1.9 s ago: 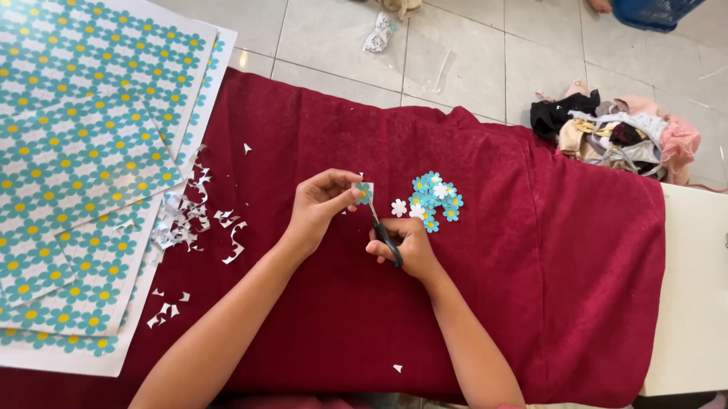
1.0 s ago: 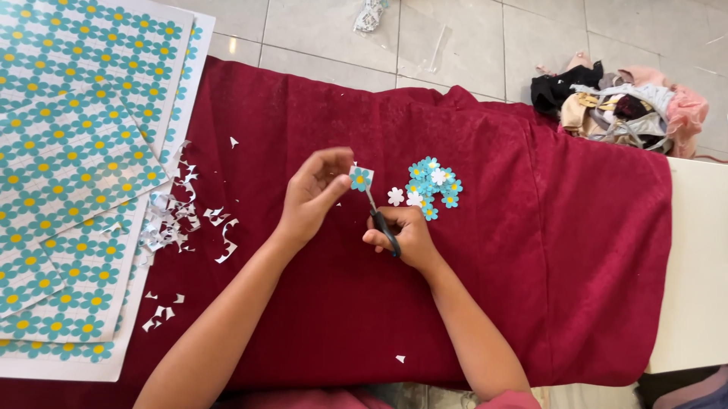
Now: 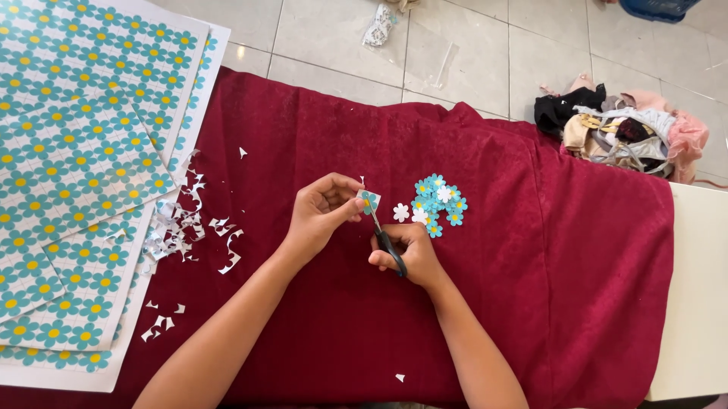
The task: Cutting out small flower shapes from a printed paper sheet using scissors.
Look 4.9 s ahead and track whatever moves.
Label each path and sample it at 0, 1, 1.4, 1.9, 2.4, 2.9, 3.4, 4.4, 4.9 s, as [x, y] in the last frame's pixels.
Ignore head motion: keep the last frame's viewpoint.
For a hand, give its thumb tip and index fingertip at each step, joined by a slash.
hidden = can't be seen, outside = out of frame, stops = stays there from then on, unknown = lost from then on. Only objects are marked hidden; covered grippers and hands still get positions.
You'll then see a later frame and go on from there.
small teal paper flower: [367, 202] [372, 217] [372, 216] [375, 216] [375, 215] [374, 213] [371, 213] [367, 209] [370, 207]
left hand: [366, 202]/[364, 186] [373, 210]/[368, 213] [374, 210]/[368, 214] [376, 213]/[371, 220] [375, 212]/[370, 217] [374, 210]/[371, 210] [373, 206]/[370, 204] stops

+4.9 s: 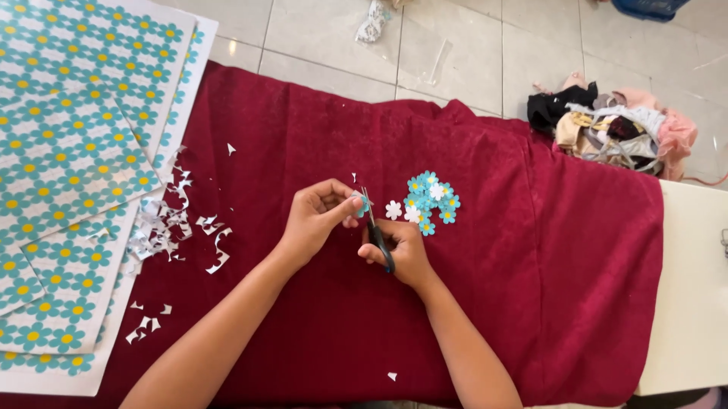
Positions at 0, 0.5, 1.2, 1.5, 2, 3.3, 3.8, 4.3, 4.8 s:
left hand: [362, 200]/[359, 199] [365, 203]/[362, 201] [363, 200]/[362, 188] [361, 198]/[359, 187] [354, 195]/[351, 182] [359, 202]/[354, 190] [355, 199]/[352, 183] [358, 203]/[354, 193] [362, 209]/[358, 196]

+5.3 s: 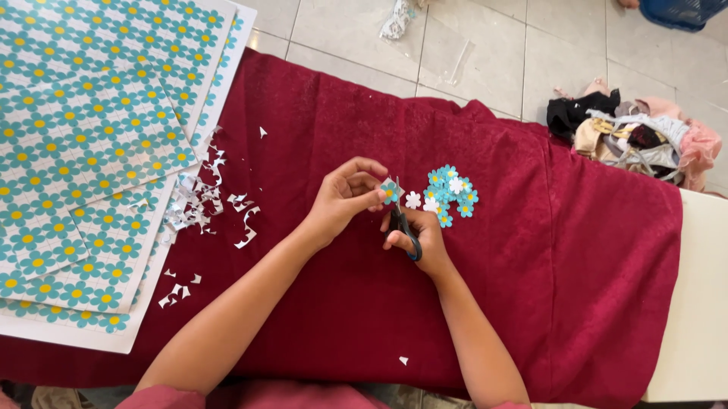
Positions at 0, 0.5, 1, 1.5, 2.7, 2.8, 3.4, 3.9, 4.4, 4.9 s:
left hand: [386, 196]/[385, 171] [393, 205]/[389, 187] [393, 202]/[389, 192] [387, 196]/[388, 181] [380, 191]/[374, 169] [380, 189]/[375, 169] [382, 192]/[382, 178] stops

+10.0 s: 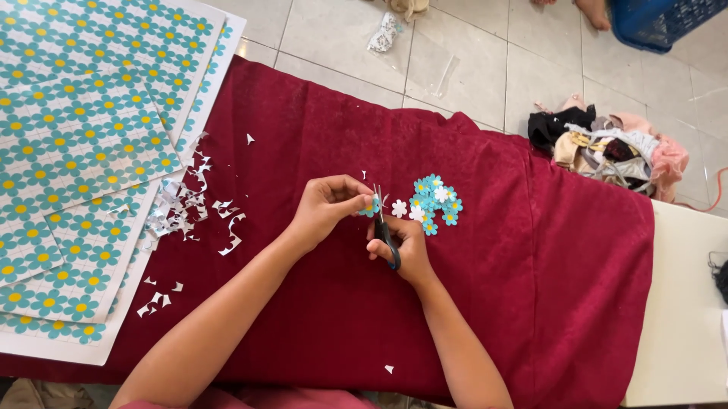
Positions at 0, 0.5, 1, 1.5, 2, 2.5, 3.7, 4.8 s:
left hand: [374, 200]/[373, 191] [376, 206]/[370, 188] [372, 205]/[371, 189] [368, 196]/[355, 182] [369, 200]/[365, 191] [367, 196]/[362, 188] [370, 201]/[365, 192] [379, 210]/[372, 200]

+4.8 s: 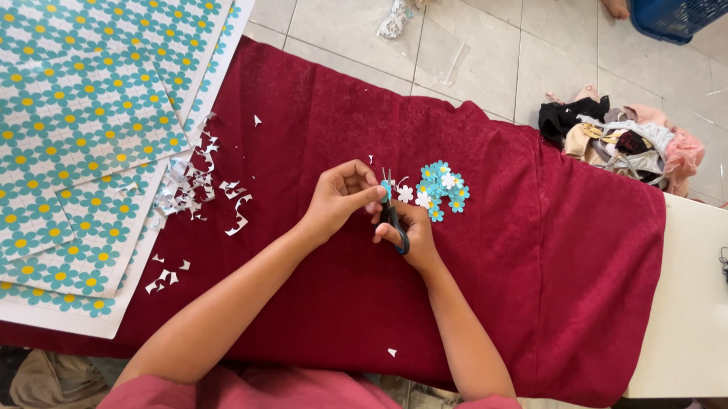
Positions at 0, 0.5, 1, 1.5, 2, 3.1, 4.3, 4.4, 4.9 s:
small teal paper flower: [383, 191] [383, 190] [377, 187] [373, 185] [368, 181] [365, 177] [363, 177] [364, 177] hidden
left hand: [386, 193]/[379, 183] [385, 191]/[381, 179] [378, 185]/[378, 175] [371, 181]/[366, 166] [369, 174]/[358, 162] [371, 175]/[358, 158] [369, 175]/[360, 163] [370, 175]/[362, 164] [384, 202]/[384, 194]
right hand: [371, 227]/[372, 224] [368, 223]/[374, 230] [367, 224]/[376, 232] [366, 224]/[375, 231] [364, 224]/[374, 231] [362, 226]/[373, 232] [362, 223]/[375, 228] [362, 224]/[374, 229] [379, 206]/[388, 199]

